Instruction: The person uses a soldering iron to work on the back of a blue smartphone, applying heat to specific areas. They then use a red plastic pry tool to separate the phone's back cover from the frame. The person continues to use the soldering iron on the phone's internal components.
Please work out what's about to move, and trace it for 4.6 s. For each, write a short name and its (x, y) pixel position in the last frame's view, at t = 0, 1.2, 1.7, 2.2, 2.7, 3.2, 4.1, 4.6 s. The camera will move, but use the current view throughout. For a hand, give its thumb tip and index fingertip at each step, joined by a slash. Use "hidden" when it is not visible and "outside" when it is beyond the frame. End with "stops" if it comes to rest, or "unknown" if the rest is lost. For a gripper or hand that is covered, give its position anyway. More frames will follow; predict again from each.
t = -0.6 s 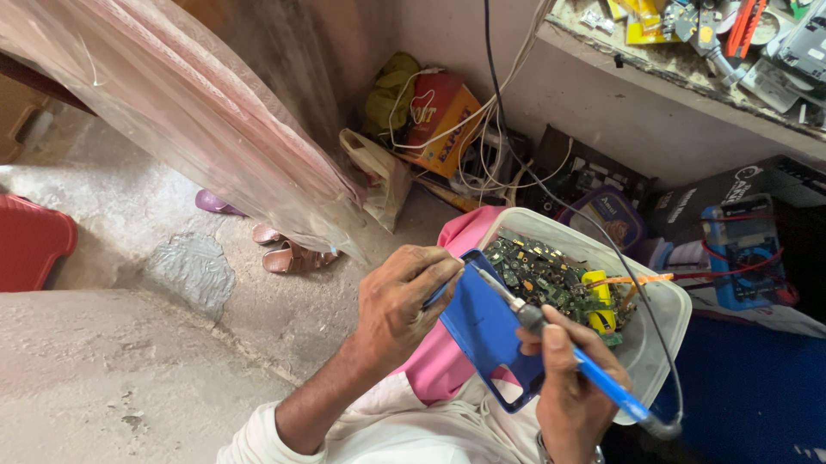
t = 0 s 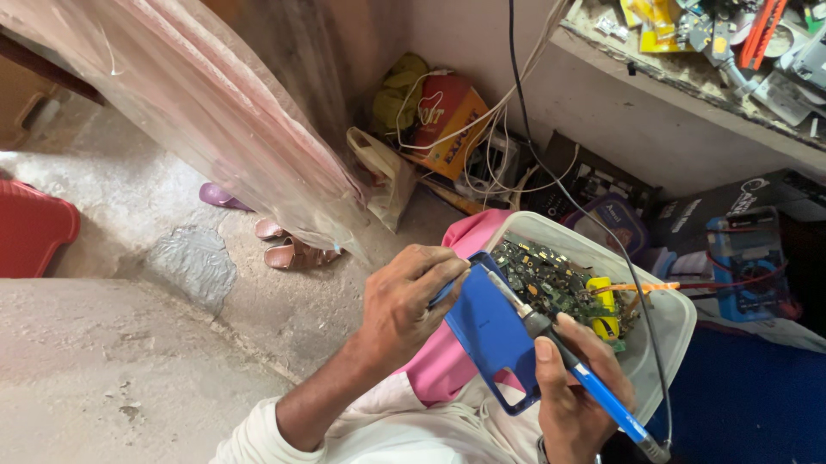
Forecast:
blue soldering iron: (568, 357) (561, 357) (557, 357) (558, 355) (558, 355) (592, 357) (727, 354) (719, 348)
blue smartphone back cover: (492, 331) (486, 331) (484, 331) (485, 329) (485, 329) (504, 329) (510, 327) (514, 307)
small blue solder wire spool: (441, 294) (438, 293) (436, 289) (438, 288) (437, 288) (426, 286) (409, 306) (425, 332)
left hand: (464, 283)/(465, 264) (463, 282)/(461, 265) (462, 279)/(457, 264) (463, 279)/(458, 264) (461, 279)/(457, 264) (450, 272)/(443, 265) (443, 298)/(454, 280) (451, 319)/(446, 255)
right hand: (540, 341)/(559, 320) (531, 333)/(548, 314) (525, 334)/(542, 314) (528, 333)/(546, 314) (529, 334)/(546, 315) (559, 332)/(576, 311) (733, 354)/(704, 350) (737, 358)/(713, 350)

